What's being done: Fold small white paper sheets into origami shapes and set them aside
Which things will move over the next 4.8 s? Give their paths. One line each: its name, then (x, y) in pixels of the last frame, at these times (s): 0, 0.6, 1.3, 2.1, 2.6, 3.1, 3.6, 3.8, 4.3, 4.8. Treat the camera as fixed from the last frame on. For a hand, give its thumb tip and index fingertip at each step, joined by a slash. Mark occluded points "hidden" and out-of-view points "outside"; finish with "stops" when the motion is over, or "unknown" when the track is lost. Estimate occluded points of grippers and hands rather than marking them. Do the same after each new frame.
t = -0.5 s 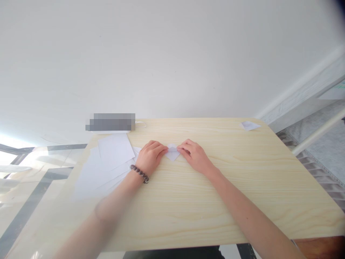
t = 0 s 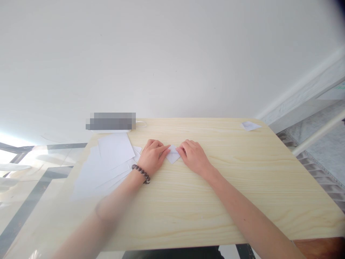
right hand: (179, 149)/(181, 152) (177, 147)/(183, 153) (177, 153)/(179, 154) (178, 153)/(180, 157) (178, 153)/(182, 157) (178, 155)/(181, 160) (177, 157)/(182, 161) (178, 157)/(182, 162) (180, 153)/(183, 159) (181, 150)/(184, 157)

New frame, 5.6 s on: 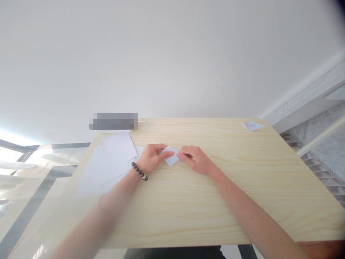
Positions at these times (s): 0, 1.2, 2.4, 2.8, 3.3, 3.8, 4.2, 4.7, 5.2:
left hand: (174, 153)/(174, 153) (171, 148)/(174, 148) (172, 149)/(173, 147) (171, 147)/(173, 149) (172, 150)/(173, 152) (170, 147)/(173, 149) (171, 150)/(174, 151) (174, 155)/(175, 152) (172, 150)/(171, 146)
right hand: (180, 155)/(184, 163) (183, 150)/(184, 156) (184, 149)/(182, 154) (182, 153)/(185, 162) (179, 157)/(181, 163) (180, 155)/(183, 162) (182, 152)/(185, 159) (180, 155)/(182, 160) (183, 151)/(183, 156)

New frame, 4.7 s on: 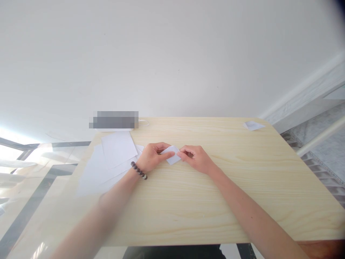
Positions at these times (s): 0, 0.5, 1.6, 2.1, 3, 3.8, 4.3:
folded white origami paper: (172, 155) (174, 148) (173, 156) (173, 152) (173, 150) (175, 147) (176, 146)
left hand: (174, 154)/(175, 151) (172, 149)/(172, 146) (170, 147)/(169, 156) (172, 148)/(173, 150) (174, 155)/(173, 152) (173, 150)/(173, 149) (171, 148)/(173, 147)
right hand: (180, 154)/(182, 160) (183, 150)/(183, 156) (182, 155)/(186, 161) (182, 152)/(183, 161) (182, 153)/(182, 160) (180, 153)/(183, 157) (184, 149)/(182, 145)

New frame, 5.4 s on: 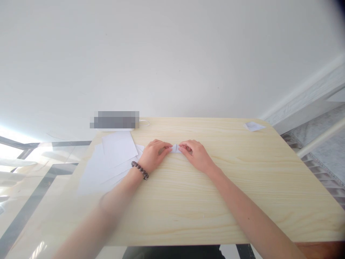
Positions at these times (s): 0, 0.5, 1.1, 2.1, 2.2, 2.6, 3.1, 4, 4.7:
left hand: (171, 149)/(173, 149) (172, 150)/(168, 153) (172, 149)/(169, 151) (172, 150)/(165, 153) (171, 150)/(166, 151) (170, 150)/(173, 147) (172, 152)/(173, 151) (171, 154)/(173, 154) (171, 154)/(173, 154)
right hand: (181, 149)/(179, 148) (181, 147)/(183, 152) (179, 148)/(185, 153) (178, 147)/(185, 153) (178, 147)/(185, 153) (179, 148)/(184, 151) (180, 154)/(178, 150) (179, 155)/(175, 154) (180, 154)/(177, 153)

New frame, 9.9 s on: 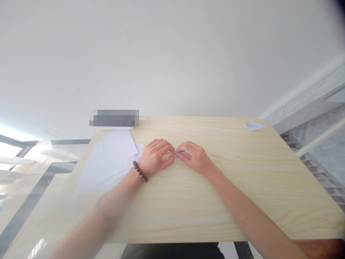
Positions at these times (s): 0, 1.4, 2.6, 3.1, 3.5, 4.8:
left hand: (170, 154)/(174, 153) (172, 153)/(173, 154) (172, 152)/(176, 149) (172, 150)/(175, 150) (172, 151)/(176, 151) (173, 152)/(176, 146)
right hand: (179, 155)/(178, 155) (181, 155)/(185, 155) (185, 148)/(183, 149) (184, 149)/(182, 151) (186, 146)/(184, 149) (180, 152)/(179, 151)

